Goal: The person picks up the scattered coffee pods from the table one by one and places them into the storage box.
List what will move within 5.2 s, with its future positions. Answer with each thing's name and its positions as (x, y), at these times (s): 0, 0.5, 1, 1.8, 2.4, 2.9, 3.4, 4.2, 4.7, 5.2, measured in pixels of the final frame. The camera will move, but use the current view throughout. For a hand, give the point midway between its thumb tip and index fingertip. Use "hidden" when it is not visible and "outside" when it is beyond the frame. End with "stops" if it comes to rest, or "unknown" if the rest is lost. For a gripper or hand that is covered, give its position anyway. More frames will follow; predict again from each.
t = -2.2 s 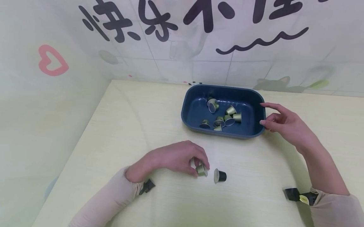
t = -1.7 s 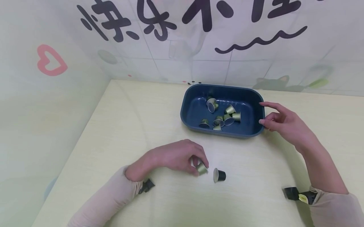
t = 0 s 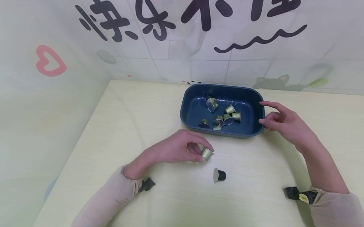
metallic green coffee pod: (207, 154) (207, 147) (207, 136) (207, 122) (208, 117) (209, 114) (209, 112) (212, 111) stops
left hand: (203, 157) (203, 149) (202, 139) (203, 125) (204, 119) (204, 115) (205, 113) (208, 112) stops

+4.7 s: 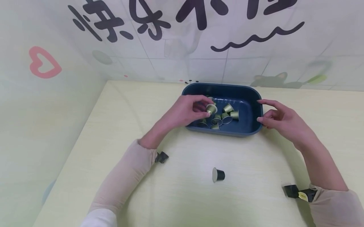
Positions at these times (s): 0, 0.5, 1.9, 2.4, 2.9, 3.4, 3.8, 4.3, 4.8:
left hand: (206, 111) (205, 110) (208, 111) (210, 111) (210, 110) (211, 110) (211, 109) (210, 107) (212, 106)

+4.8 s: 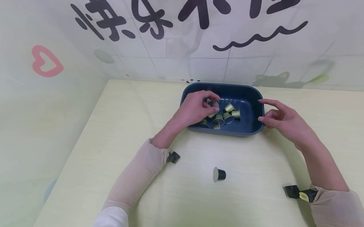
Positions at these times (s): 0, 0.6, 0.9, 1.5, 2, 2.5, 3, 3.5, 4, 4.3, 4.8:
left hand: (214, 105) (217, 110) (219, 114) (224, 124) (227, 136) (228, 152) (226, 163) (221, 170) (218, 171) (217, 173) (219, 175)

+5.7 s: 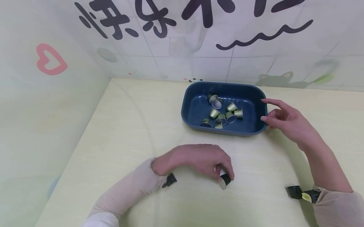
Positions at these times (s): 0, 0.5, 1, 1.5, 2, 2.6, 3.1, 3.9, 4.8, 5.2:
black coffee pod: (225, 180) (227, 175) (228, 172) (229, 170) (230, 163) (232, 144) (230, 130) (226, 113) (226, 104) (227, 103)
left hand: (221, 181) (223, 176) (224, 174) (224, 172) (227, 167) (228, 148) (225, 133) (222, 115) (223, 106) (223, 105)

